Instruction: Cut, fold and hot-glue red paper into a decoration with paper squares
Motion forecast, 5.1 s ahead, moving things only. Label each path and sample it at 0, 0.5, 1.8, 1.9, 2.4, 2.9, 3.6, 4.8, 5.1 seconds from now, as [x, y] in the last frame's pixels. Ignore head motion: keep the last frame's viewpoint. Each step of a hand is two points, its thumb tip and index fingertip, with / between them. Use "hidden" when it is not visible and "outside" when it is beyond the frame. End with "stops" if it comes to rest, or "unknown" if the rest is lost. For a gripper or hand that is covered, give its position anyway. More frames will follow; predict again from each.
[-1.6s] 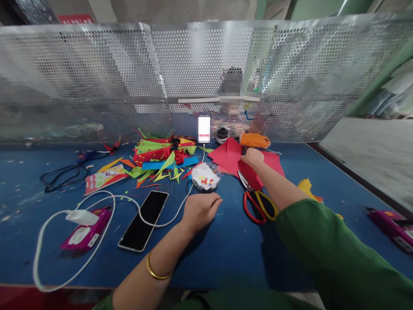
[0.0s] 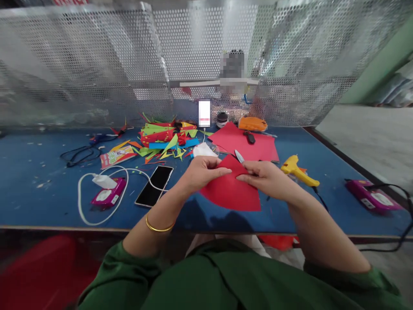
triangular red paper piece: [232, 186] [223, 172] [219, 191] stops
left hand: [231, 169]/[230, 167] [211, 175]/[215, 175] [203, 203]/[200, 207] [203, 203]/[200, 207] [203, 203]/[197, 208] [206, 208]/[213, 201] [231, 236]/[227, 210] [226, 230]/[222, 208] [220, 228]/[218, 208]
right hand: [237, 177]/[247, 180] [251, 179]/[238, 178] [234, 207]/[240, 211] [234, 206]/[240, 211] [236, 205]/[242, 210] [236, 204]/[242, 210] [246, 213]/[244, 201] [232, 224]/[232, 205] [224, 226]/[222, 209]

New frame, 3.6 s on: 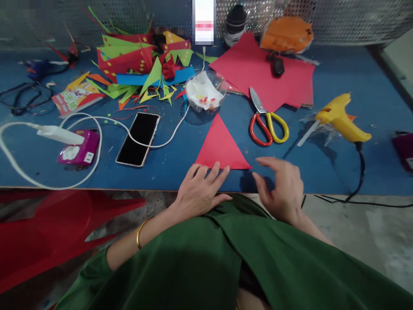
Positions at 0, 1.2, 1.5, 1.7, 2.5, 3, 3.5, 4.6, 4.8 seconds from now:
triangular red paper piece: [220, 148] [219, 149] [219, 147] [218, 149] [226, 114] [218, 123] [203, 112] [206, 105] [206, 103]
left hand: [231, 196]/[227, 169] [226, 190]/[222, 167] [219, 188]/[217, 167] [201, 181]/[203, 166] [227, 87]/[222, 97] [224, 85]/[219, 94] [194, 64]/[192, 75] [212, 96]/[210, 94] [209, 92]/[207, 92]
right hand: [253, 173]/[252, 160] [234, 186]/[236, 165] [223, 187]/[223, 168] [239, 180]/[236, 167] [239, 92]/[241, 108] [233, 99]/[237, 118] [266, 85]/[260, 107] [259, 123]/[260, 122] [261, 130]/[259, 125]

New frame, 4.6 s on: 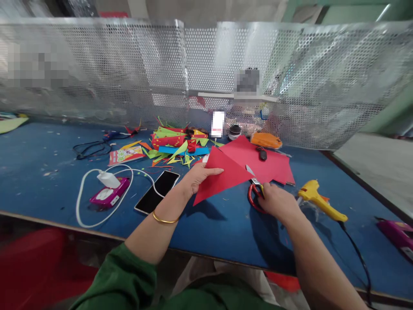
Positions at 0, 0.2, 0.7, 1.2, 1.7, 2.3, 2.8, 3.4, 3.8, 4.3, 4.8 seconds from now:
triangular red paper piece: [220, 175] [220, 173] [220, 173] [225, 176] [226, 187] [227, 189] [228, 192] [203, 172] [197, 168] [202, 172] [204, 173]
scissors with red and yellow handles: [257, 184] [256, 183] [258, 172] [262, 167] [255, 175] [264, 168] [262, 167] [260, 183] [255, 193] stops
left hand: [225, 170]/[223, 168] [223, 169]/[221, 167] [223, 167]/[222, 164] [227, 172]/[226, 170] [232, 176]/[230, 176] [231, 174]/[228, 173] [235, 185]/[233, 180] [212, 164]/[207, 160] [203, 159]/[200, 154] [210, 163]/[206, 160] [212, 166]/[207, 161]
right hand: [259, 192]/[260, 191] [262, 198]/[260, 193] [257, 186]/[260, 173] [256, 166]/[253, 178] [243, 180]/[240, 179] [247, 176]/[247, 171] [246, 178]/[248, 172] [270, 199]/[247, 183] [280, 207]/[246, 196] [277, 206]/[244, 197] [275, 207]/[243, 199]

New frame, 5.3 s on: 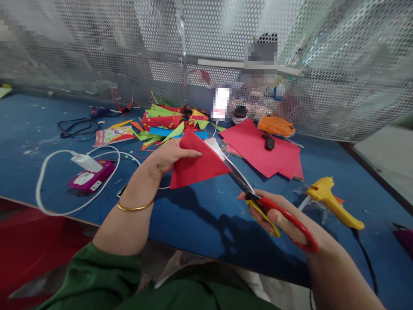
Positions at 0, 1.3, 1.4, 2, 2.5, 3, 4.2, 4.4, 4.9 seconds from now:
triangular red paper piece: [195, 164] [196, 164] [196, 164] [197, 165] [203, 170] [203, 171] [202, 171] [198, 171] [206, 180]
left hand: [205, 156]/[200, 148] [203, 156]/[200, 149] [203, 156]/[200, 149] [203, 156]/[201, 149] [210, 162]/[209, 156] [211, 163]/[210, 157] [211, 163]/[209, 156] [211, 163]/[210, 156] [217, 171]/[218, 160]
right hand: [272, 212]/[240, 199] [257, 208]/[237, 200] [257, 208]/[238, 201] [270, 215]/[237, 199] [263, 213]/[238, 202] [258, 209]/[237, 201] [261, 212]/[237, 200] [260, 211]/[237, 200] [257, 212]/[236, 202]

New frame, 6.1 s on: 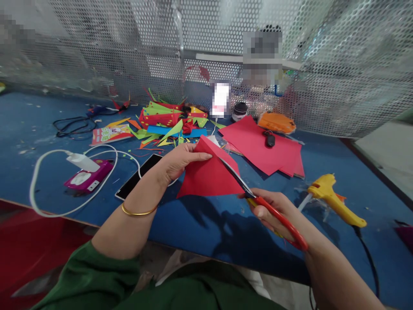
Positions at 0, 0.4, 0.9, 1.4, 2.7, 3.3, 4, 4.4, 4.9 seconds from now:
triangular red paper piece: [208, 174] [209, 177] [210, 181] [209, 182] [213, 181] [209, 183] [214, 188] [214, 189] [217, 187]
left hand: [214, 157]/[213, 153] [216, 160]/[215, 157] [220, 164]/[219, 162] [220, 163]/[220, 161] [217, 156]/[216, 158] [216, 155]/[218, 155] [224, 162]/[225, 164] [224, 161]/[223, 165] [220, 157]/[225, 162]
right hand: [252, 208]/[239, 201] [262, 217]/[251, 216] [254, 209]/[246, 210] [250, 208]/[248, 210] [261, 214]/[248, 211] [262, 214]/[249, 212] [255, 208]/[246, 209] [252, 206]/[251, 211] [260, 212]/[250, 211]

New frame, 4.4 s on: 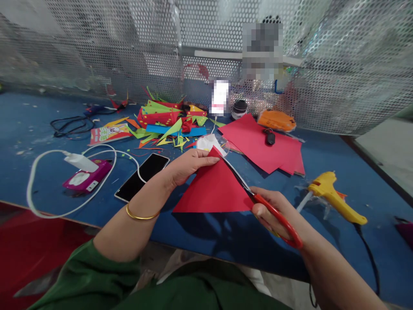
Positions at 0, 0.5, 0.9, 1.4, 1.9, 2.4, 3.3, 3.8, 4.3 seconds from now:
triangular red paper piece: [214, 188] [217, 186] [217, 186] [217, 186] [218, 192] [219, 196] [217, 191] [216, 194] [216, 197]
right hand: [252, 205]/[252, 210] [261, 211]/[251, 210] [261, 212]/[255, 213] [262, 213]/[250, 210] [261, 215]/[242, 206] [251, 209]/[237, 200] [256, 212]/[243, 206] [258, 210]/[250, 208] [251, 208]/[239, 202]

